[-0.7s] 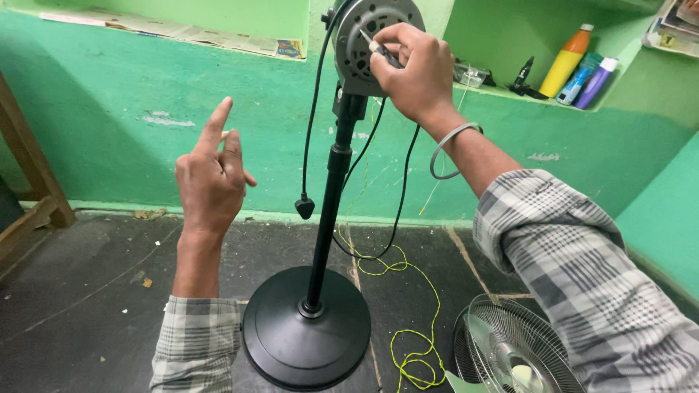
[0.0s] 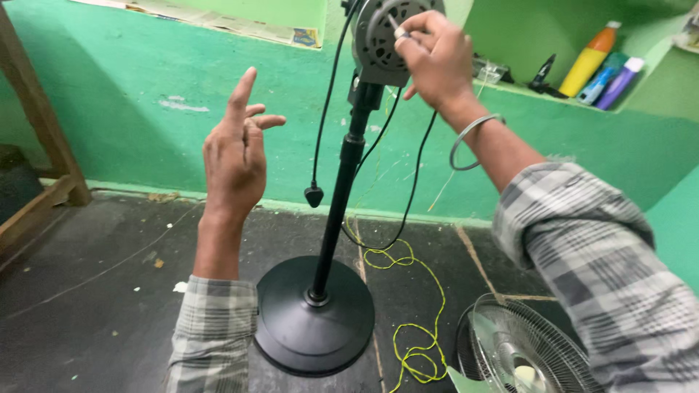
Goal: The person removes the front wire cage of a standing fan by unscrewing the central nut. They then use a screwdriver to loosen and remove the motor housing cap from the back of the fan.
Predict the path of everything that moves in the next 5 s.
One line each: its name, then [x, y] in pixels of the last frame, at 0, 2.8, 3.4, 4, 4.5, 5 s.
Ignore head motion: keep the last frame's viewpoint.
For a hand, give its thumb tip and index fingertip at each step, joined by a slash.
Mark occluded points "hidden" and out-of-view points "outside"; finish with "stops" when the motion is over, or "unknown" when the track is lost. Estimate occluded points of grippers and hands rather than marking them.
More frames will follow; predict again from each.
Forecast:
black-handled screwdriver: [403, 35] hidden hidden hidden [412, 13] [398, 22]
left hand: [249, 114]/[249, 63] [292, 141]/[305, 128] [297, 147]/[310, 138] [295, 155]/[310, 147] [305, 171]/[312, 157] [311, 180]/[318, 164]

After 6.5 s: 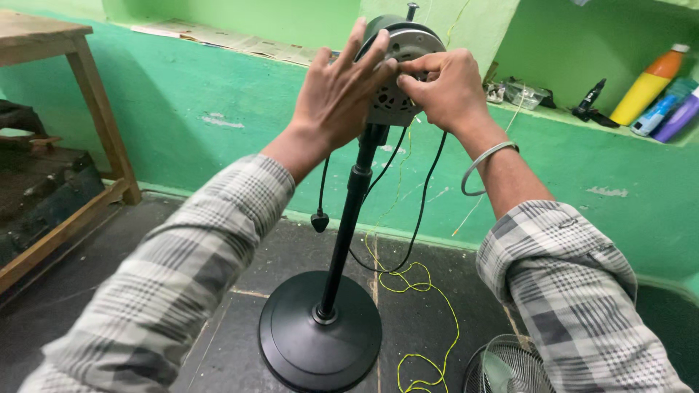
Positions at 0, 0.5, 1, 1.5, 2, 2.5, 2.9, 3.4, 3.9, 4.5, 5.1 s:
black-handled screwdriver: [422, 76] [420, 75] [413, 82] [415, 80] [415, 75] [416, 75] [412, 77] [414, 82] [416, 88] [413, 83] [399, 73]
left hand: [358, 93]/[387, 58] [356, 106]/[378, 62] [359, 97]/[391, 37] [362, 98]/[391, 24] [367, 101]/[392, 22] [368, 102]/[393, 23] [365, 103]/[390, 23] [379, 104]/[391, 23] [376, 114]/[392, 25] [368, 117]/[389, 25] [365, 116]/[388, 24]
right hand: [401, 79]/[402, 65] [405, 80]/[404, 64] [394, 84]/[393, 71] [395, 77]/[396, 64] [398, 78]/[397, 65] [398, 80]/[397, 65] [396, 80]/[396, 68] [391, 82]/[395, 68] [399, 91]/[400, 78] stops

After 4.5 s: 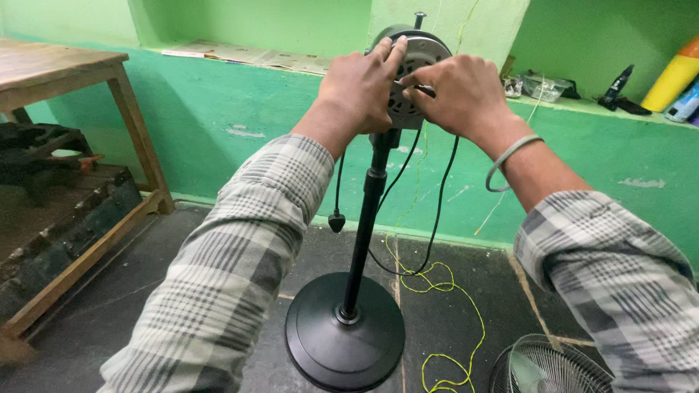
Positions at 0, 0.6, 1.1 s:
black-handled screwdriver: [425, 88] [411, 79] hidden
left hand: [382, 123]/[399, 34] [379, 122]/[397, 33] [375, 106]/[415, 33]

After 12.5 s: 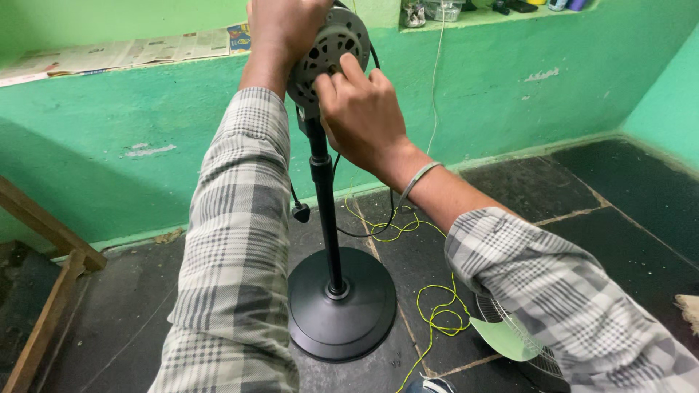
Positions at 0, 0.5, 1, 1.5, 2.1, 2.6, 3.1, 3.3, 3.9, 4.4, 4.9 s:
black-handled screwdriver: hidden hidden hidden hidden hidden [324, 92] [324, 94] [324, 99] [373, 85] [374, 81] [366, 61]
right hand: [331, 102]/[333, 97] [327, 91]/[333, 88] [322, 99]/[330, 99] [323, 98]/[333, 100] [323, 98]/[328, 102] [323, 113]/[321, 84] [325, 119]/[322, 84] [326, 123]/[328, 84] [373, 97]/[366, 60] [369, 86]/[356, 56] [357, 68]/[354, 47]

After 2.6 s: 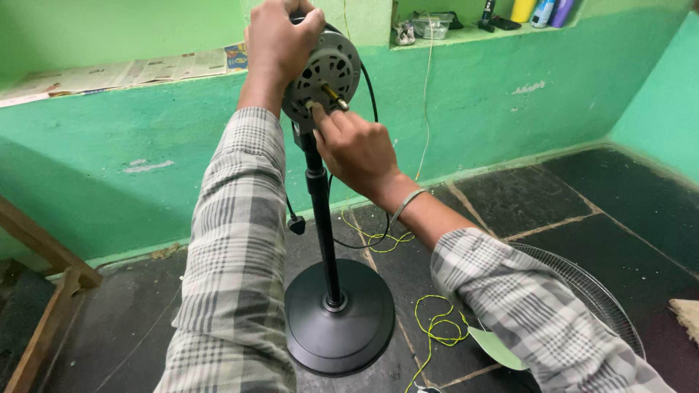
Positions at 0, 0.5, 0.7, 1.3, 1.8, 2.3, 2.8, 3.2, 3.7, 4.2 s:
black-handled screwdriver: [318, 111] [317, 113] [317, 118] [364, 105] [364, 101] [357, 81] [349, 77] [350, 82] [343, 80] [349, 85]
left hand: [317, 14]/[313, 16] [316, 14]/[309, 13] [313, 8]/[299, 7] [311, 12]/[303, 13] stops
right hand: [317, 131]/[314, 104] [319, 137]/[316, 104] [320, 140]/[322, 104] [364, 115]/[357, 82] [361, 105]/[347, 78] [349, 89]/[345, 69] [346, 84]/[340, 62] [342, 87]/[338, 65] stops

